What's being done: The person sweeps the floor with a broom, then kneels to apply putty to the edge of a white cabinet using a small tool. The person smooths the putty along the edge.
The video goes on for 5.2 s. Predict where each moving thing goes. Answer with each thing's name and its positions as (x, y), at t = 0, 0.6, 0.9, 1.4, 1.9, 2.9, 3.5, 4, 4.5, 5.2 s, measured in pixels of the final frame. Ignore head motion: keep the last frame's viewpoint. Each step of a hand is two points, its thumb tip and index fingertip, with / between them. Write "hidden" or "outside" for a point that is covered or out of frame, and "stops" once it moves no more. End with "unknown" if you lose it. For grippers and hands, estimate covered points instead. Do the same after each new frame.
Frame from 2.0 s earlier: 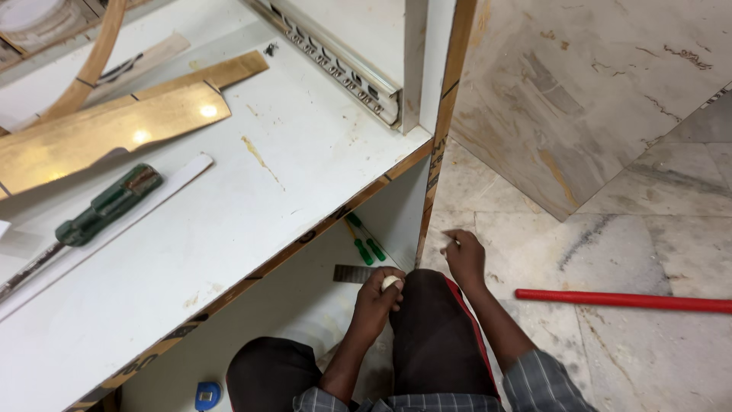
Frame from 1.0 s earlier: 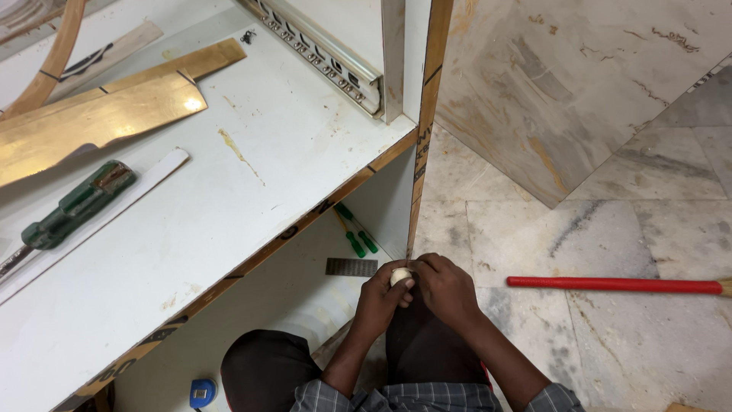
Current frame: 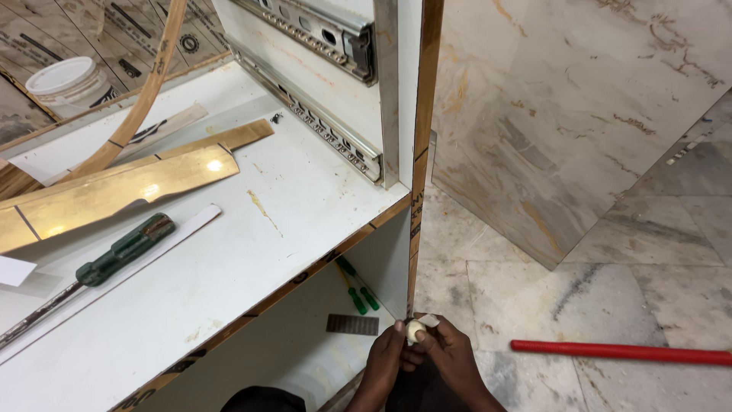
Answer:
small off-white wad of masking tape: (415, 332) (409, 338) (407, 345) (394, 338) hidden hidden hidden (411, 337) (408, 329) (418, 339)
left hand: (399, 318)/(414, 333) (415, 340)/(411, 321) (400, 325)/(411, 322) (383, 306)/(400, 329) (408, 294)/(396, 282) (399, 290)/(395, 287) (426, 329)/(419, 327) (423, 333)/(416, 324) (417, 342)/(412, 314) (423, 353)/(410, 306)
right hand: (421, 333)/(416, 319) (417, 334)/(407, 332) (407, 349)/(399, 333) (407, 334)/(408, 307) (413, 293)/(423, 285) (410, 293)/(424, 288) (412, 306)/(425, 311) (439, 277)/(436, 276) (446, 312)/(441, 302) (428, 327)/(419, 315)

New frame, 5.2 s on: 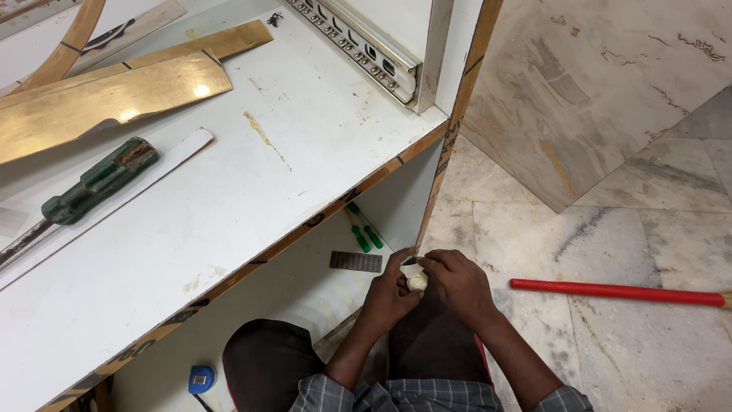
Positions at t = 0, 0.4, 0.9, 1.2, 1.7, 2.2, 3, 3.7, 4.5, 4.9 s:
small off-white wad of masking tape: (417, 282) (410, 271) (410, 266) (415, 272) (410, 282) (406, 287) hidden hidden hidden hidden
left hand: (422, 295)/(411, 249) (418, 285)/(411, 261) (404, 264)/(411, 262) (407, 267)/(413, 265) (412, 288)/(410, 269) (400, 279)/(410, 277) (404, 244)/(397, 236) (402, 249)/(398, 243) (412, 267)/(408, 265) (423, 275)/(418, 271)
right hand: (430, 271)/(421, 258) (433, 277)/(426, 262) (413, 289)/(417, 260) (421, 282)/(420, 262) (420, 276)/(411, 274) (409, 294)/(407, 283) (415, 233)/(427, 229) (415, 234)/(429, 229) (424, 242)/(432, 238) (417, 254)/(425, 251)

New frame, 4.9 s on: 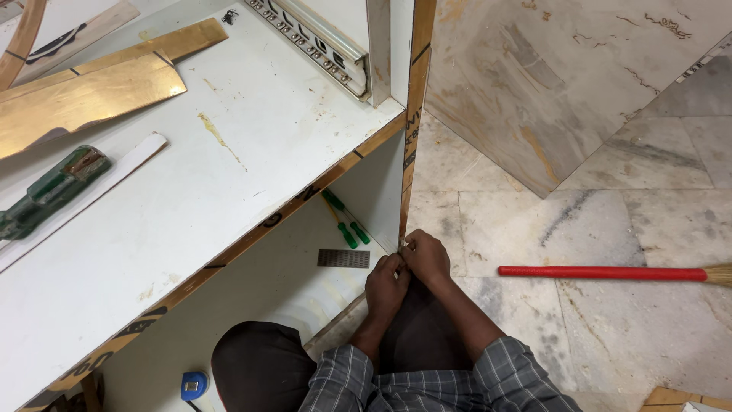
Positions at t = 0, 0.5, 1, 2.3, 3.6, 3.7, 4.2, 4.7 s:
left hand: (407, 268)/(402, 264) (402, 273)/(391, 256) (396, 269)/(393, 253) (397, 268)/(392, 247) (395, 276)/(390, 250) (395, 279)/(390, 251) (379, 254)/(388, 256) (368, 254)/(381, 264)
right hand: (401, 248)/(408, 244) (421, 211)/(418, 208) (433, 256)/(426, 246) (406, 264)/(401, 254) (398, 251)/(393, 253) (396, 253)/(390, 255) (390, 264)/(382, 251) (386, 269)/(392, 244)

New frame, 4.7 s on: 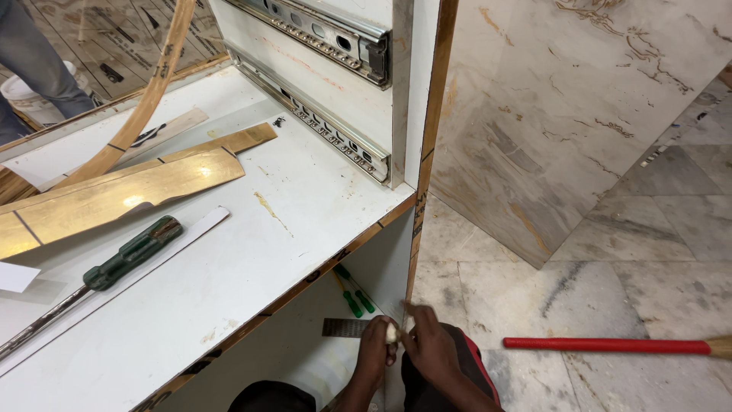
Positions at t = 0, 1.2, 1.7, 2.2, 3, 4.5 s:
left hand: (383, 318)/(395, 329) (395, 310)/(393, 307) (394, 308)/(393, 310) (394, 309)/(392, 311) (426, 333)/(421, 334) unknown
right hand: (401, 332)/(406, 307) (397, 284)/(408, 282) (397, 282)/(406, 279) (411, 344)/(412, 340) (413, 318)/(417, 323) unknown

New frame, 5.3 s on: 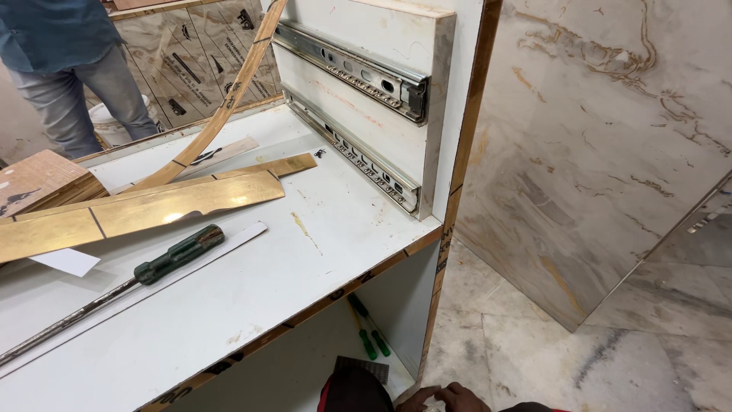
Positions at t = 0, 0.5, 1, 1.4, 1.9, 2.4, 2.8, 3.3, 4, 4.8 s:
small off-white wad of masking tape: (433, 404) (430, 390) (433, 390) (440, 399) (444, 393) (433, 391) (437, 388) hidden hidden hidden
left hand: (447, 400)/(443, 394) (433, 378)/(433, 377) (429, 375)/(434, 379) (431, 365)/(440, 382) (441, 393)/(443, 377) (435, 381)/(437, 374) (432, 365)/(435, 368) (436, 363)/(446, 369) (435, 363)/(445, 370) (431, 366)/(443, 376)
right hand: (437, 400)/(429, 392) (442, 394)/(439, 384) (441, 401)/(440, 381) (439, 395)/(442, 370) (445, 380)/(442, 377) (438, 375)/(428, 373) (429, 381)/(426, 366) (440, 368)/(439, 378) (446, 365)/(440, 370) (442, 363)/(444, 380)

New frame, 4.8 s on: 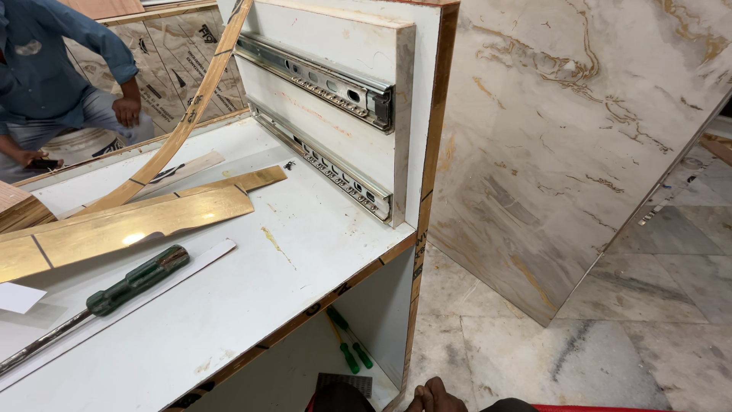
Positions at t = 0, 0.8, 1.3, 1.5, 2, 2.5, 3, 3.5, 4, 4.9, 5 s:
left hand: (413, 380)/(425, 389) (404, 366)/(415, 376) (402, 384)/(405, 396) (402, 396)/(396, 380) (404, 384)/(397, 372) (400, 376)/(395, 370) (403, 381)/(399, 380) (394, 374)/(392, 374) (397, 377)/(394, 379) outside/(419, 408) outside
right hand: (423, 376)/(427, 394) (409, 386)/(413, 372) (429, 399)/(433, 390) (429, 409)/(432, 402) outside outside outside outside outside (399, 391)/(415, 399) (395, 391)/(418, 399)

